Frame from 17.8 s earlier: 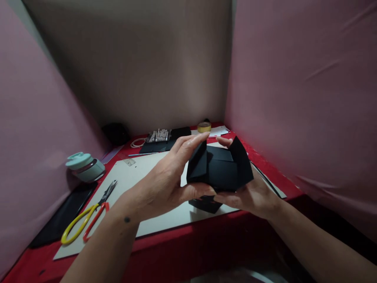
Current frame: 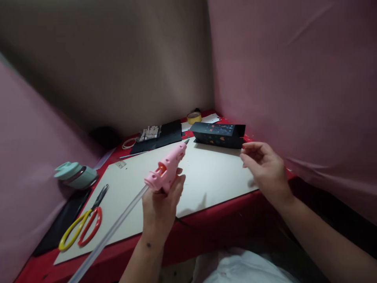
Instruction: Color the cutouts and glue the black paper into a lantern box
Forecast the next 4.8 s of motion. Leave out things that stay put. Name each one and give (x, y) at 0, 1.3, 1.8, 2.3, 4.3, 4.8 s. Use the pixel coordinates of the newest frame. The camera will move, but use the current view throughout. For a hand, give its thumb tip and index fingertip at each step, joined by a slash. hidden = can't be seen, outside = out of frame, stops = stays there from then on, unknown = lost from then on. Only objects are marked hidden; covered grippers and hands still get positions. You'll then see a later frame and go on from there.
black paper lantern box: (219, 134) (228, 135) (210, 143) (209, 145) (214, 147) (216, 147)
pink hot glue gun with glue stick: (168, 167) hidden (159, 175) (165, 178) (167, 168) (166, 172)
right hand: (242, 155)/(244, 149) (256, 116)/(244, 120) (239, 137)/(222, 142) (237, 141)/(221, 145) (245, 144)/(232, 149) (247, 145)/(234, 148)

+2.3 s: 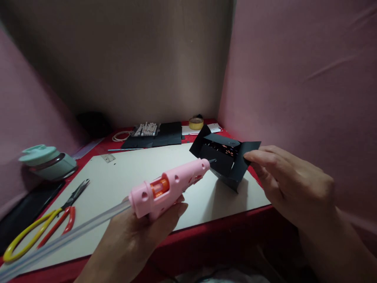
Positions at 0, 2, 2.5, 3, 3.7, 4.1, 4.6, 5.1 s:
black paper lantern box: (225, 157) (230, 160) (233, 161) (232, 163) (221, 169) (221, 169) (222, 168) (229, 173)
pink hot glue gun with glue stick: (171, 186) (174, 174) (174, 178) (173, 159) (181, 149) (175, 155) (174, 159) (187, 165)
left hand: (179, 200)/(174, 206) (181, 186)/(168, 202) (181, 190)/(168, 207) (190, 176)/(181, 187) (187, 166)/(180, 179) (186, 174)/(187, 174) (183, 180)/(190, 161) (203, 186)/(203, 172)
right hand: (258, 159)/(244, 161) (265, 164)/(256, 167) (268, 165)/(260, 167) (269, 171)/(256, 172) (264, 187)/(241, 185) (264, 186)/(241, 184) stops

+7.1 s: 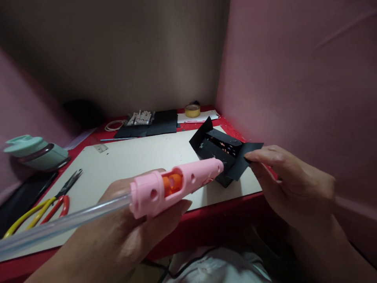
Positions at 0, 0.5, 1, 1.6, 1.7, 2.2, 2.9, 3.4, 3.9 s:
black paper lantern box: (223, 151) (223, 154) (215, 147) (206, 141) (204, 142) (211, 142) (214, 152) (216, 159) (219, 166)
pink hot glue gun with glue stick: (178, 185) (152, 187) (148, 154) (149, 152) (153, 149) stops
left hand: (175, 209)/(180, 200) (161, 200)/(162, 177) (143, 161)/(139, 156) (151, 159)/(145, 145) (166, 154)/(152, 127) (221, 154)/(198, 118) (212, 157)/(203, 137) (212, 163)/(203, 145) (213, 175)/(204, 152)
right hand: (254, 162)/(244, 165) (252, 156)/(243, 155) unknown

